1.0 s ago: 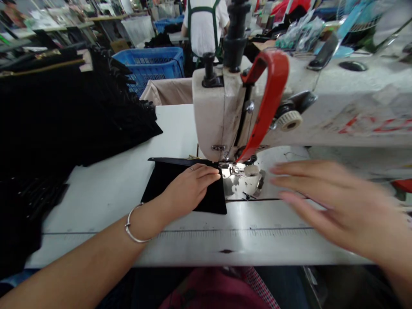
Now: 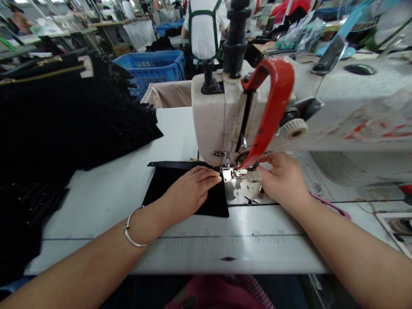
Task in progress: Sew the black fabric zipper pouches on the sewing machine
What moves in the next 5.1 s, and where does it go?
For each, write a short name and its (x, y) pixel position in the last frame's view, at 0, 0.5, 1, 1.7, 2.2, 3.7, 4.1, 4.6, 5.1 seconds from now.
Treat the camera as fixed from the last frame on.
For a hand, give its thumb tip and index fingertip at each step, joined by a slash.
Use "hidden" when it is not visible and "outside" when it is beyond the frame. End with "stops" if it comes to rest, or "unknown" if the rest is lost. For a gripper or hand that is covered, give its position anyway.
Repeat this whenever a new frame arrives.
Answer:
black fabric zipper pouch: (185, 188) (185, 188) (186, 186) (184, 176) (188, 176) (179, 155) (173, 167) (197, 225) (200, 224)
metal swing-away seam guide: (260, 186) (258, 189) (241, 176) stops
left hand: (208, 188)/(223, 181) (209, 188)/(223, 180) (214, 205)/(223, 192) (215, 194)/(224, 184) (215, 202)/(224, 199) (213, 173)/(218, 174) (210, 169)/(219, 169) (206, 185)/(217, 177) (205, 187)/(221, 180)
right hand: (251, 162)/(252, 163) (261, 194)/(246, 185) (236, 214)/(226, 211) (229, 213)/(223, 213) (242, 207)/(234, 210) (232, 194)/(222, 183) (231, 194)/(221, 184) (233, 201)/(220, 192) (236, 207)/(225, 201)

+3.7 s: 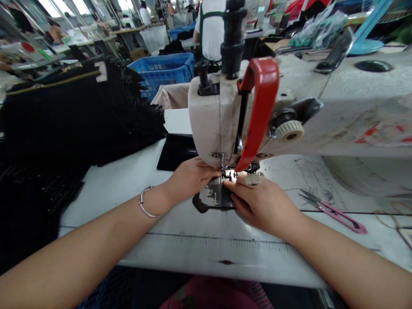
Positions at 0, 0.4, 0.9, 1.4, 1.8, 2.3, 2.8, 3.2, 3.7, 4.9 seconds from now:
black fabric zipper pouch: (183, 154) (177, 166) (197, 225) (200, 224) (200, 212) (192, 208) (200, 210) (203, 214) (202, 214) (201, 185)
left hand: (215, 174)/(221, 175) (213, 170)/(222, 170) (208, 186)/(219, 178) (207, 188)/(224, 182) (210, 273)/(227, 260) (173, 202)/(175, 197) (211, 263)/(225, 256) (215, 269)/(228, 263) (214, 275)/(230, 264) (215, 235)/(226, 230)
right hand: (234, 196)/(224, 185) (233, 196)/(224, 185) (235, 203)/(222, 194) (237, 209)/(226, 203) (231, 282)/(234, 286) (210, 202)/(211, 186) (238, 286)/(225, 270) (241, 293)/(228, 277) (247, 290)/(237, 274) (235, 240)/(222, 231)

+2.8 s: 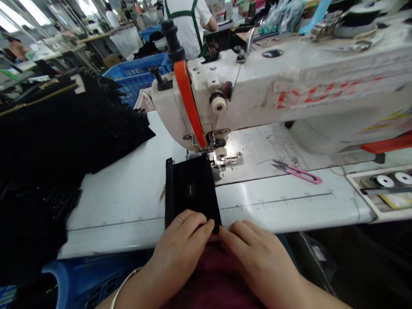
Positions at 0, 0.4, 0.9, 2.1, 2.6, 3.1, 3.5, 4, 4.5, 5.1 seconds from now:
black fabric zipper pouch: (191, 192) (193, 194) (193, 195) (188, 171) (185, 158) (177, 142) (177, 141) (174, 182) (175, 190) (178, 184)
left hand: (205, 231)/(216, 224) (208, 234)/(218, 228) (210, 240)/(220, 228) (204, 208)/(214, 203) (203, 184)/(210, 181) (202, 163)/(208, 163) (201, 162)/(207, 161) (202, 172)/(208, 169) (214, 208)/(215, 185) (210, 198)/(215, 183)
right hand: (229, 243)/(217, 234) (230, 245)/(220, 238) (236, 244)/(227, 234) (220, 207)/(210, 204) (215, 186)/(208, 183) (215, 180)/(208, 174) (214, 179)/(207, 177) (217, 183)/(209, 180) (223, 185)/(211, 186) (225, 180)/(215, 182)

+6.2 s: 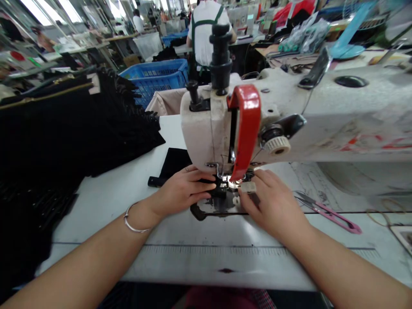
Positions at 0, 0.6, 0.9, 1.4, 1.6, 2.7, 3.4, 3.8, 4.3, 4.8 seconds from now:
black fabric zipper pouch: (181, 170) (185, 177) (184, 175) (183, 179) (184, 179) (182, 169) (181, 170) (182, 169) (176, 197) (158, 254)
left hand: (212, 196)/(217, 188) (218, 196)/(220, 194) (217, 197)/(221, 192) (220, 198)/(224, 196) (220, 199)/(224, 196) (219, 188)/(221, 188) (218, 185)/(221, 185) (219, 186)/(222, 188) (210, 223)/(213, 224) (142, 223)/(130, 209)
right hand: (242, 190)/(242, 190) (230, 201)/(229, 197) (231, 198)/(230, 194) (235, 196)/(235, 201) (231, 199)/(226, 195) (232, 191)/(224, 187) (231, 189)/(224, 183) (229, 189)/(224, 186) (224, 216)/(213, 209) (196, 298)/(177, 286)

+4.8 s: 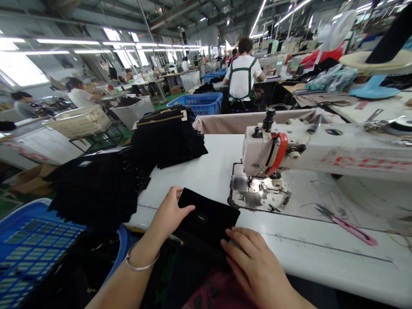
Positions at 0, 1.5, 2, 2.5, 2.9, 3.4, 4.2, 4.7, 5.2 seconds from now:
black fabric zipper pouch: (205, 225) (236, 251) (235, 243) hidden hidden hidden hidden hidden hidden
black fabric zipper pouch: (161, 131) (161, 131) (161, 131) (161, 131) (161, 131) (157, 138) (193, 188) (221, 260) (229, 263)
right hand: (233, 256)/(221, 245) (289, 262)/(279, 265) (280, 263)/(273, 267) (254, 237)/(243, 239) (247, 227)/(240, 231) (245, 226)/(238, 231) (223, 219)/(223, 191) (235, 240)/(239, 242) (246, 237)/(250, 248)

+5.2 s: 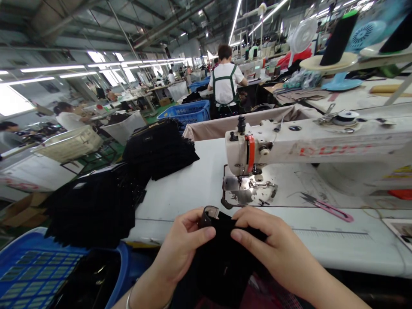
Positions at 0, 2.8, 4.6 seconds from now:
black fabric zipper pouch: (222, 257) (213, 209) (213, 194)
left hand: (217, 232)/(216, 219) (232, 185)/(236, 184) (234, 199)/(247, 188)
right hand: (234, 231)/(238, 241) (265, 214)/(249, 204) unknown

